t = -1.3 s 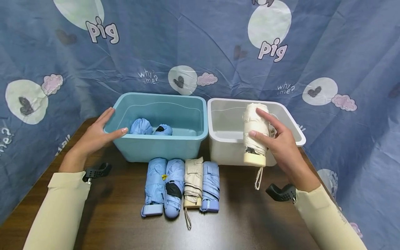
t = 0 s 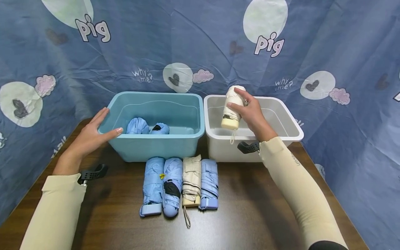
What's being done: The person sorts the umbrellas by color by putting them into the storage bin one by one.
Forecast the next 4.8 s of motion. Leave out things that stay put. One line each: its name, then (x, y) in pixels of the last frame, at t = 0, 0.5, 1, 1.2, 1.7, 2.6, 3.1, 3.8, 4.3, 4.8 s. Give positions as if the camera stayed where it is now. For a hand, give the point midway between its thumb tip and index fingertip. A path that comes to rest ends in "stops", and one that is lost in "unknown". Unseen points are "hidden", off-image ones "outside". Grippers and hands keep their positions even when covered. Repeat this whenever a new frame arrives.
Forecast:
round cream folded umbrella: (233, 108) (227, 115) (225, 119) (225, 120) (225, 124) (218, 131) stops
right hand: (225, 97) (217, 105) (215, 112) (215, 114) (218, 124) (221, 119) (220, 105) (217, 122) (218, 147) (215, 161)

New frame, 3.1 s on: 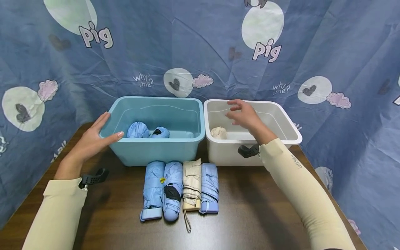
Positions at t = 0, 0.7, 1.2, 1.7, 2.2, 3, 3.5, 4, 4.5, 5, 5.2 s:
right hand: (220, 109) (218, 124) (218, 149) (215, 163) (210, 175) (202, 179) (199, 178) (199, 177) (197, 176) (200, 177) (202, 177)

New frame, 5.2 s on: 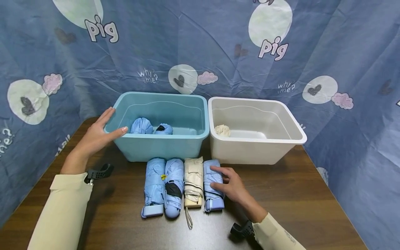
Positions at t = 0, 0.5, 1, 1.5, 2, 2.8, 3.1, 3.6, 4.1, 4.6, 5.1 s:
flat periwinkle blue folded umbrella: (213, 185) (222, 183) (225, 179) (221, 172) (215, 153) (197, 120) (190, 114) (181, 113) (180, 117) (182, 122) (182, 125)
right hand: (205, 175) (214, 173) (218, 168) (213, 159) (209, 141) (193, 111) (185, 104) (176, 104) (174, 110) (176, 116) (177, 119)

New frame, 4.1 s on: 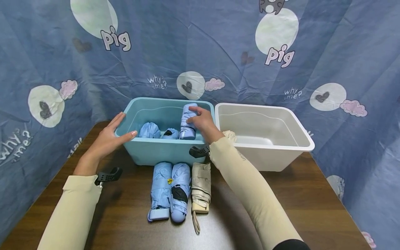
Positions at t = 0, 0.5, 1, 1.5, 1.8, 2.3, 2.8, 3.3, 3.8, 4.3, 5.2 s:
flat periwinkle blue folded umbrella: (188, 122) (190, 126) (189, 130) (187, 135) stops
right hand: (182, 114) (184, 121) (184, 123) (179, 125) (178, 121) (179, 120) (188, 125) (197, 144) (204, 162) (204, 170) (198, 178)

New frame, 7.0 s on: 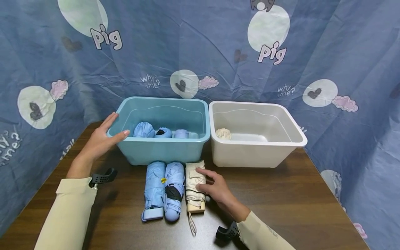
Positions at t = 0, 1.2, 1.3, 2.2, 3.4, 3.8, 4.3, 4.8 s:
flat cream folded umbrella: (196, 187) (221, 182) (224, 181) (250, 160) (255, 119) (252, 115) (249, 121) (250, 126)
right hand: (191, 177) (217, 172) (220, 172) (247, 150) (251, 111) (248, 108) (244, 114) (243, 121)

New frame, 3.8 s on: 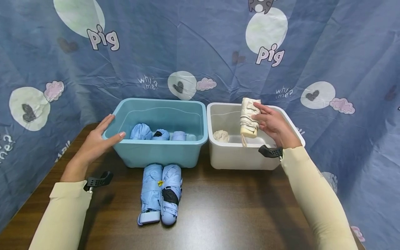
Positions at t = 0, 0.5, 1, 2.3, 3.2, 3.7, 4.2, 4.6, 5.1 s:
flat cream folded umbrella: (250, 117) (247, 123) (249, 128) (236, 136) stops
right hand: (246, 110) (243, 116) (242, 122) (242, 123) (245, 114) (242, 116) (228, 129) (213, 145) (189, 165)

